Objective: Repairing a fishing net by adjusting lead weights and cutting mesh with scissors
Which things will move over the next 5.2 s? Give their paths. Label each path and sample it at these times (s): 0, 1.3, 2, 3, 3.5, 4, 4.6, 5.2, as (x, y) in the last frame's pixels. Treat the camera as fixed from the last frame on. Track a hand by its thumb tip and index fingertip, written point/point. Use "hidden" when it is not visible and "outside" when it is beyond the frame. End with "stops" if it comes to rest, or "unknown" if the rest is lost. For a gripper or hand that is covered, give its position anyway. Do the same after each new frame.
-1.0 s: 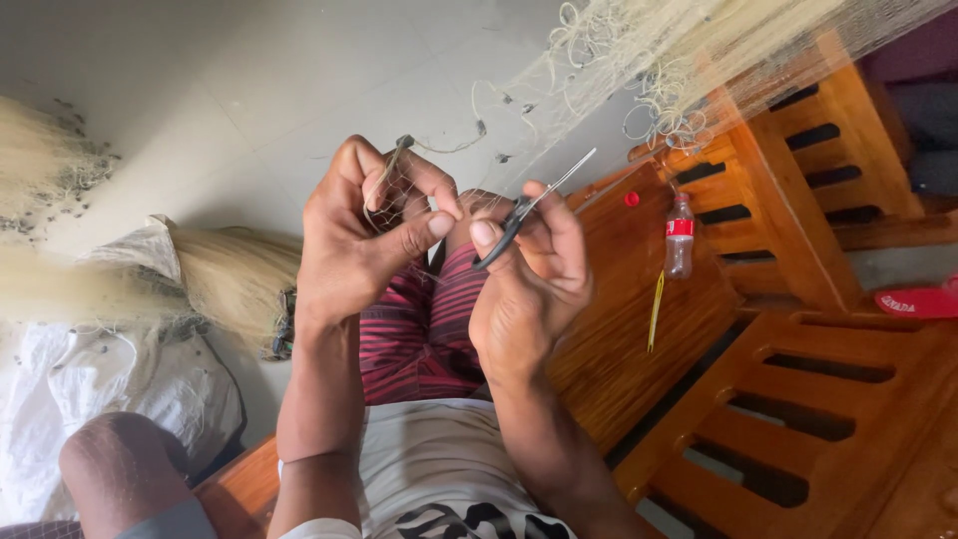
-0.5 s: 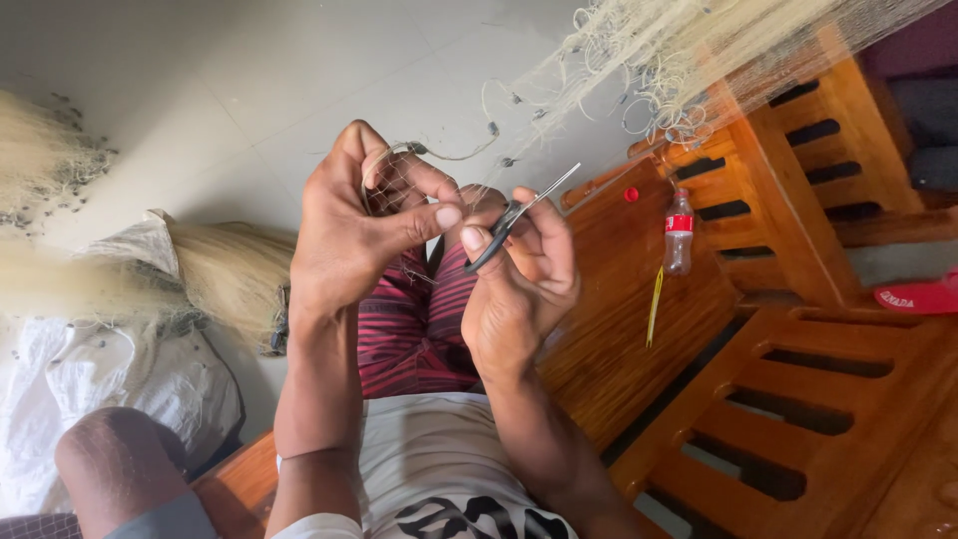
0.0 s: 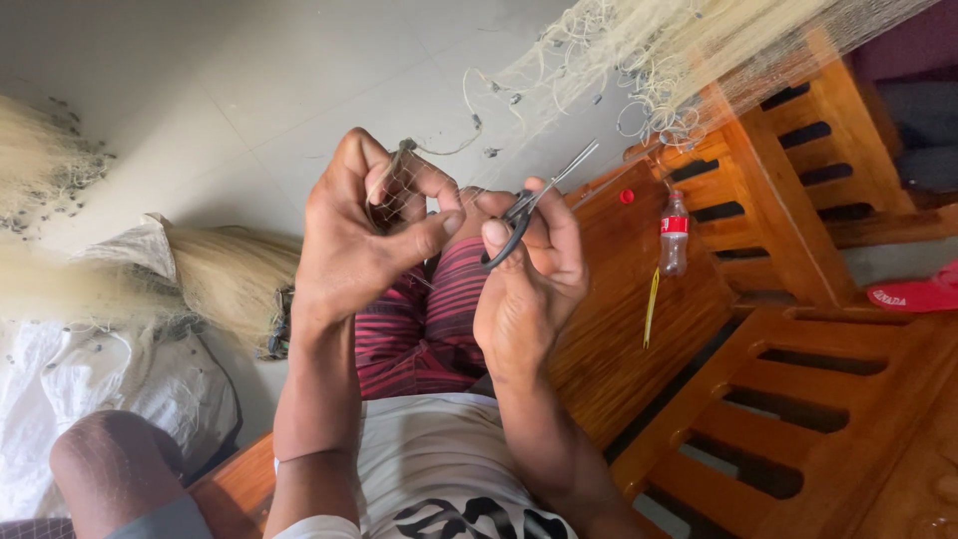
black-handled scissors: (524, 211) (431, 289) (493, 233) (505, 245) (556, 322) (552, 328) (555, 303) (555, 303)
pale fishing net with lead weights: (407, 171) (449, 201) (417, 177) (429, 184) (404, 163) (403, 155) (369, 148) (389, 164)
left hand: (457, 211)/(380, 199) (454, 238)/(420, 216) (480, 225)/(402, 218) (476, 234)/(398, 203) (462, 222)/(390, 204) (454, 217)/(382, 191) (426, 204)/(350, 182) (449, 215)/(367, 195)
right hand: (496, 233)/(535, 186) (516, 227)/(548, 198) (485, 231)/(542, 195) (481, 243)/(541, 210) (574, 309)/(589, 310) (562, 341)/(562, 346) (583, 318)/(564, 329) (555, 307)/(548, 330)

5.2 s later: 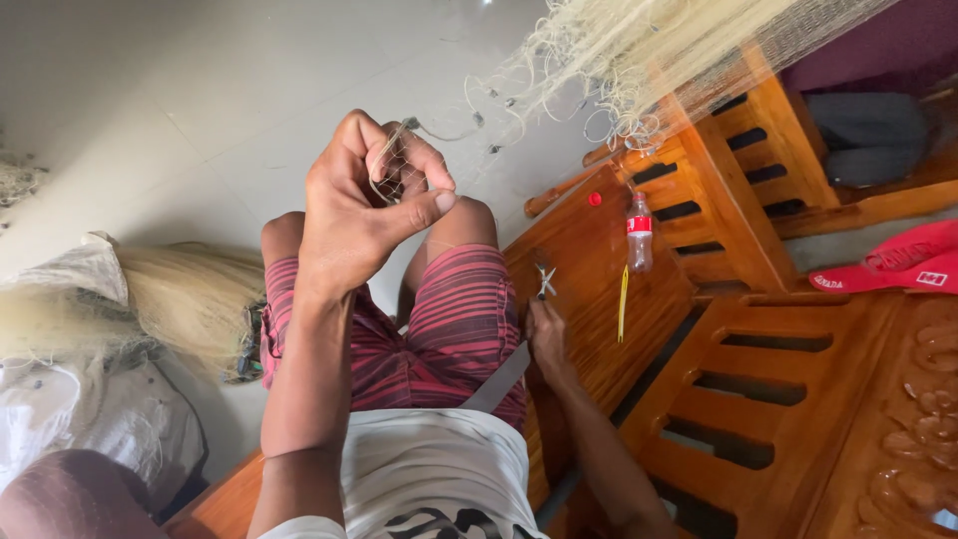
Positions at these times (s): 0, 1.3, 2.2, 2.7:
pale fishing net with lead weights: (401, 150) (456, 163) (469, 176) (476, 187)
left hand: (458, 200)/(381, 180) (474, 215)/(418, 177) (530, 234)/(518, 212) (511, 233)/(508, 229)
right hand: (533, 299)/(527, 323) (501, 206)/(491, 195) (519, 226)/(514, 212) (519, 224)/(513, 214)

